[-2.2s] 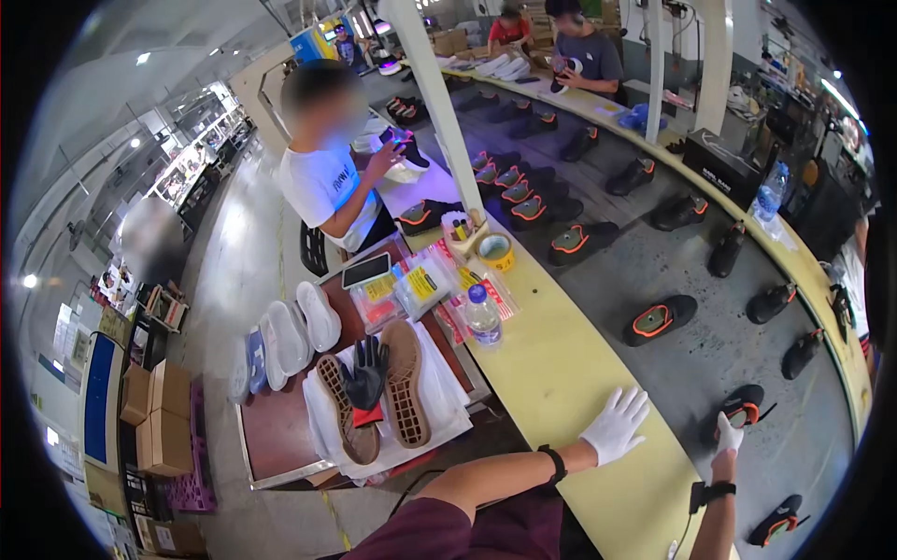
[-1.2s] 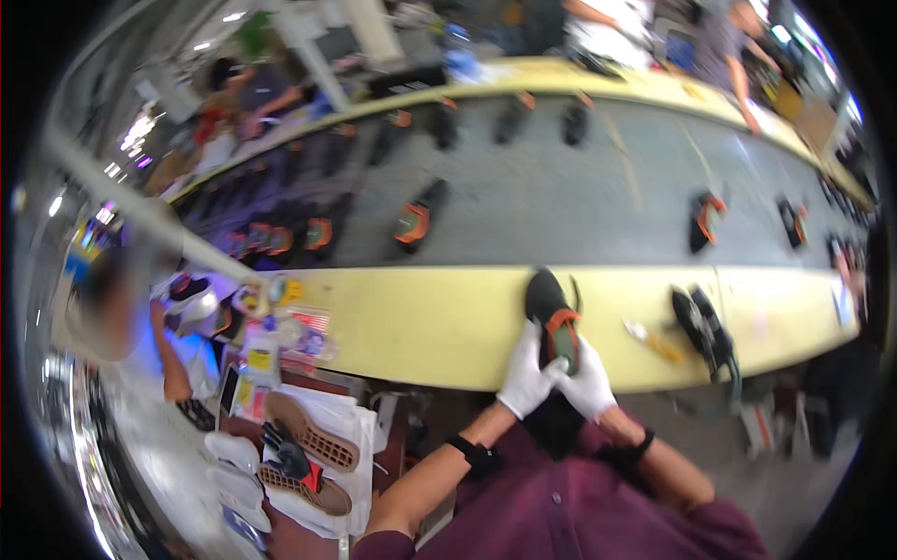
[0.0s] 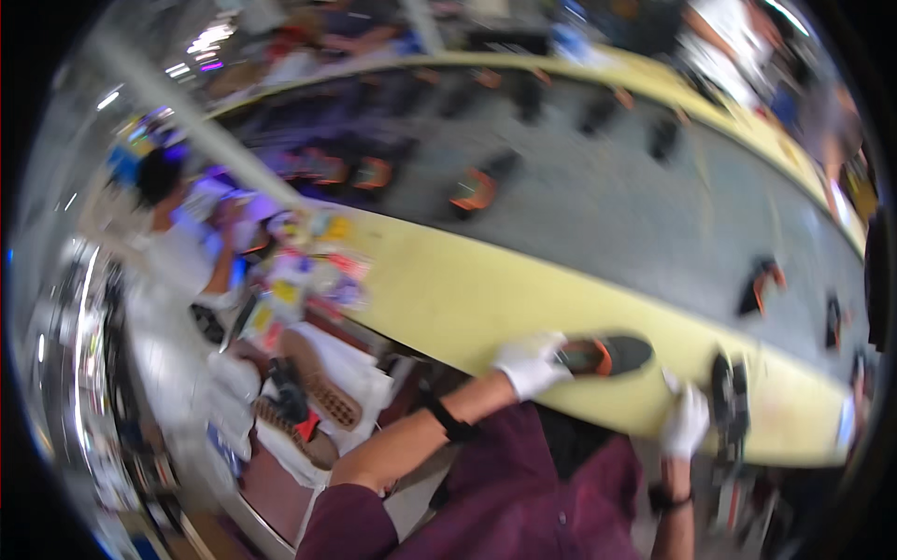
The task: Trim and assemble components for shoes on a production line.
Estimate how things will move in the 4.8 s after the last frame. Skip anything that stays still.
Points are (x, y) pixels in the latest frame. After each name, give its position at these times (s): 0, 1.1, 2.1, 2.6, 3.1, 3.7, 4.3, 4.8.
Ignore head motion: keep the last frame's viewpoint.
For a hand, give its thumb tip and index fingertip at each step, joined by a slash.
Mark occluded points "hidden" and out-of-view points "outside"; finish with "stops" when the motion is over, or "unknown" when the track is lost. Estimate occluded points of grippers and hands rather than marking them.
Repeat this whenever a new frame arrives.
black shoe with orange trim: (600, 356) (593, 355) (594, 356) (594, 357) (585, 359) (583, 361) (583, 358) (589, 364)
yellow-handled knife: (674, 385) hidden (659, 366) (678, 389) stops
left hand: (569, 373)/(562, 345) (576, 362)/(566, 333) (584, 332)/(559, 332) (584, 322)/(573, 325) (595, 365)/(594, 396) (592, 412)/(571, 408) (598, 405)/(578, 398) (583, 369)/(589, 346)
right hand: (683, 405)/(689, 386) (632, 368)/(632, 362) (663, 374)/(662, 361) (612, 370)/(601, 342) (616, 374)/(595, 355) (603, 375)/(595, 361) (594, 372)/(600, 364) (596, 377)/(602, 368)

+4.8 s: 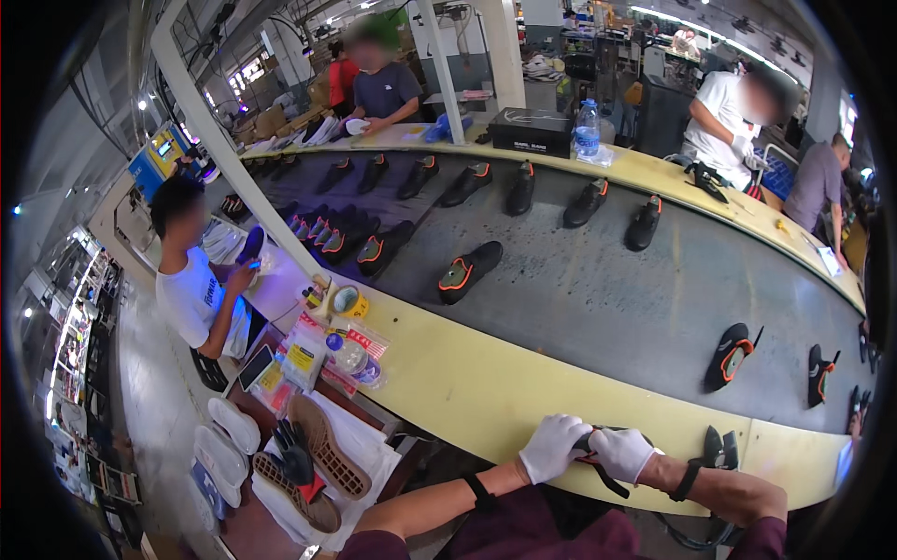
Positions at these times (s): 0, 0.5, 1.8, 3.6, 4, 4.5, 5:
black shoe with orange trim: (589, 444) (594, 437) (604, 438) (593, 434) (636, 423) (698, 398) (706, 402)
black steam iron with hose: (719, 449) (719, 449) (719, 449) (719, 449) (719, 449) (717, 464) (759, 443)
left hand: (583, 449)/(589, 429) (584, 447)/(588, 420) (592, 457)/(593, 426) (575, 460)/(561, 423) (628, 440)/(618, 398) (693, 418)/(683, 378) (705, 424)/(693, 384)
right hand: (595, 455)/(601, 447) (593, 445)/(595, 432) (599, 419)/(607, 420) (632, 404)/(630, 405) (688, 425)/(688, 418) (720, 440)/(727, 436) (741, 429)/(755, 421)

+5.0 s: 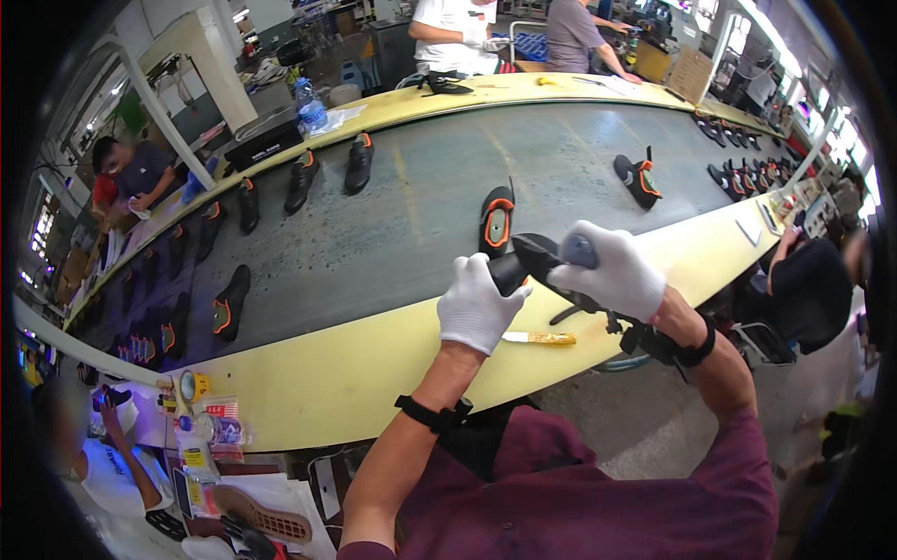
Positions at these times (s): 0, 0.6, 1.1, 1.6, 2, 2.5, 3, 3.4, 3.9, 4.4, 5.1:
black shoe with orange trim: (507, 270) (509, 284) (419, 356) (304, 265) (296, 277) stops
black shoe with orange trim: (496, 220) (496, 220) (496, 220) (496, 220) (484, 222) (422, 312) (433, 352) (444, 346) (414, 353) (428, 348) (424, 351)
yellow-handled knife: (540, 337) (540, 337) (540, 337) (540, 337) (540, 337) (540, 337) (540, 337) (540, 337) (540, 337) (519, 336) (509, 311)
black steam iron with hose: (575, 276) (576, 293) (596, 306) (590, 295) stops
left hand: (524, 289)/(482, 263) (524, 296)/(490, 269) (413, 367)/(406, 371) (317, 280)/(304, 288) (352, 341)/(321, 333) (453, 368)/(413, 337) (429, 413)/(410, 364) (423, 411)/(408, 358) (387, 403)/(357, 365) (400, 377)/(383, 350) (405, 379)/(393, 355)
right hand: (554, 274)/(569, 256) (563, 260)/(572, 260) (574, 294)/(585, 287) (538, 245)/(537, 229) (492, 234)/(506, 225) (452, 328)/(457, 307) (453, 408)/(446, 379) (473, 352)/(465, 341) (442, 346)/(435, 338) (530, 334)/(530, 316) (521, 322)/(520, 319)

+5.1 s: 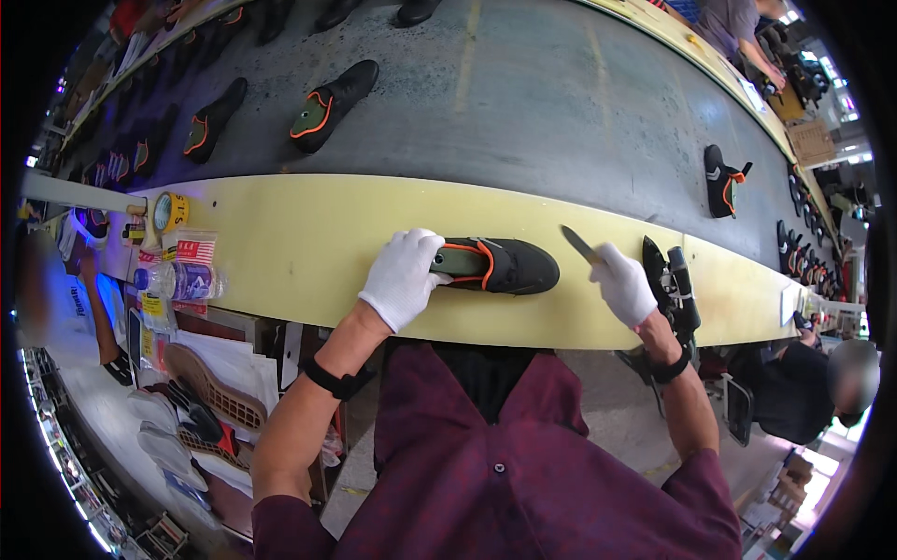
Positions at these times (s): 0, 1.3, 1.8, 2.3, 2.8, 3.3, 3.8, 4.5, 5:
yellow-handled knife: (589, 253) hidden hidden hidden hidden (589, 291) stops
left hand: (439, 277)/(439, 245) (449, 247)/(423, 247) (461, 246)/(433, 252) (456, 249)/(454, 241) (461, 229)/(450, 236) (506, 276)/(525, 304) (511, 320)/(496, 320) (522, 328)/(498, 331) (484, 287)/(480, 258)
right hand: (593, 270)/(592, 266) (533, 279)/(525, 271) (574, 279)/(570, 265) (519, 272)/(490, 255) (529, 269)/(491, 261) (518, 270)/(497, 257) (514, 283)/(504, 262) (506, 285)/(506, 275) (505, 286)/(509, 273)

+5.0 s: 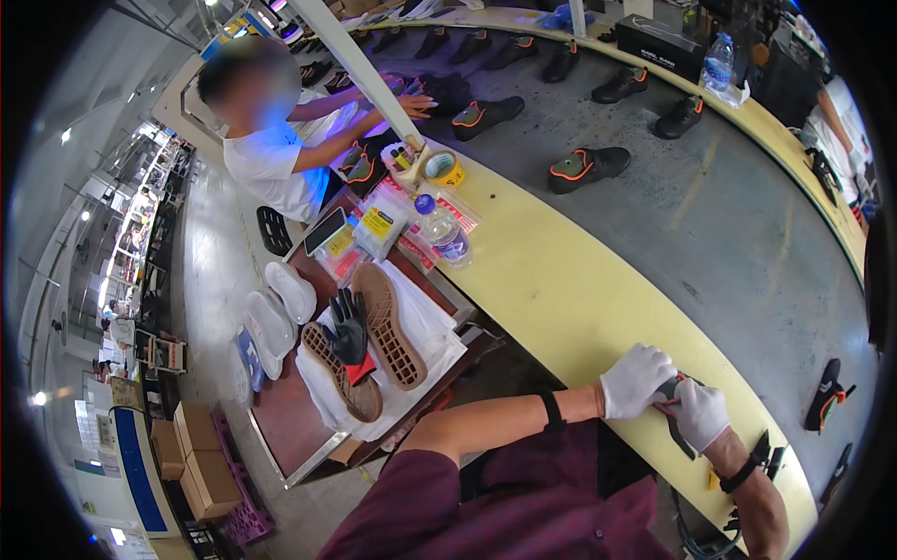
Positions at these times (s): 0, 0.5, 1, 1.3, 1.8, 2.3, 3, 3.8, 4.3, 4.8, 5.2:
black shoe with orange trim: (669, 391) (665, 384) (678, 390) (675, 392) (678, 390) (662, 390) (659, 382) (695, 378) (754, 399) (762, 417) (756, 412)
black steam iron with hose: (767, 459) (767, 459) (767, 459) (767, 459) (767, 459) (767, 459) (767, 459) (767, 459) (756, 480) (787, 487) (788, 474)
left hand: (657, 397)/(670, 374) (663, 398)/(674, 369) (664, 399)/(670, 363) (664, 400)/(671, 367) (663, 396)/(671, 366) (653, 395)/(669, 371) (610, 381)/(620, 335) (680, 399)/(683, 347) (751, 422)/(764, 372) (753, 441)/(770, 398) (748, 433)/(764, 388)
right hand: (670, 405)/(681, 397) (666, 397)/(672, 385) (662, 438)/(673, 406) (662, 427)/(668, 404) (678, 402)/(691, 398) (669, 361)/(670, 362) (726, 414)/(731, 408) (729, 389)/(729, 386) (757, 456)/(762, 458) (790, 450)/(794, 456) (790, 437)/(793, 439)

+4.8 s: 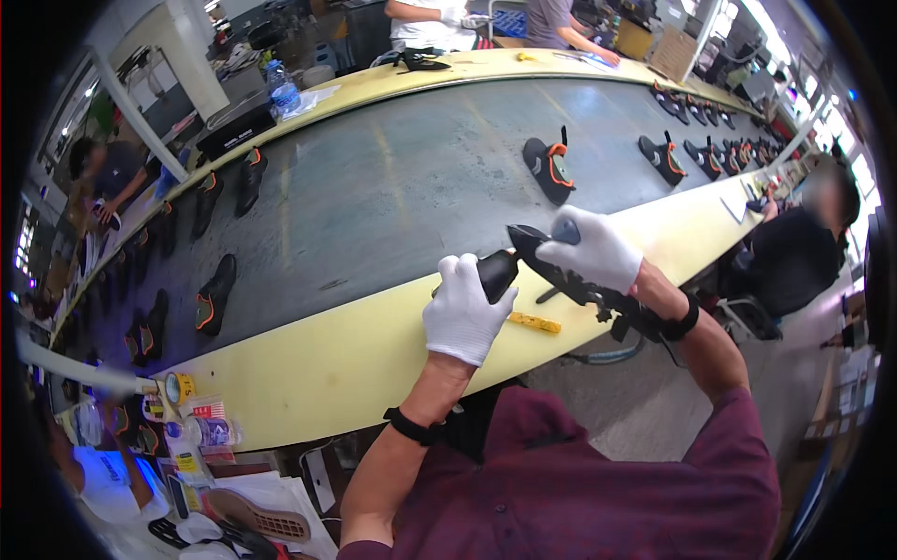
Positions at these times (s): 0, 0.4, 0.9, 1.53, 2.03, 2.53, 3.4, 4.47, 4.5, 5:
black shoe with orange trim: (493, 273) (476, 281) (395, 351) (291, 247) (287, 256) (283, 264) stops
black shoe with orange trim: (548, 169) (548, 169) (548, 169) (540, 161) (535, 167) (504, 173) (417, 354) (411, 351) stops
yellow-handled knife: (530, 321) (530, 321) (530, 321) (530, 321) (530, 321) (530, 321) (509, 314) (439, 328) stops
black steam iron with hose: (575, 273) (547, 276) (582, 284) (579, 273) stops
left hand: (509, 291)/(472, 261) (495, 295)/(457, 265) (366, 372)/(364, 373) (285, 280)/(273, 291) (364, 325)/(345, 305) (362, 336)/(345, 315) (404, 401)/(379, 359) (407, 383)/(379, 360) (407, 383)/(379, 360) (400, 356)/(379, 359)
right hand: (539, 256)/(559, 247) (514, 259)/(532, 248) (539, 270)/(551, 264) (538, 202)/(550, 199) (526, 194)/(544, 195) (501, 178)/(507, 183) (516, 326)/(514, 312) (468, 328)/(462, 323) (467, 330)/(462, 325) (449, 342)/(448, 338)

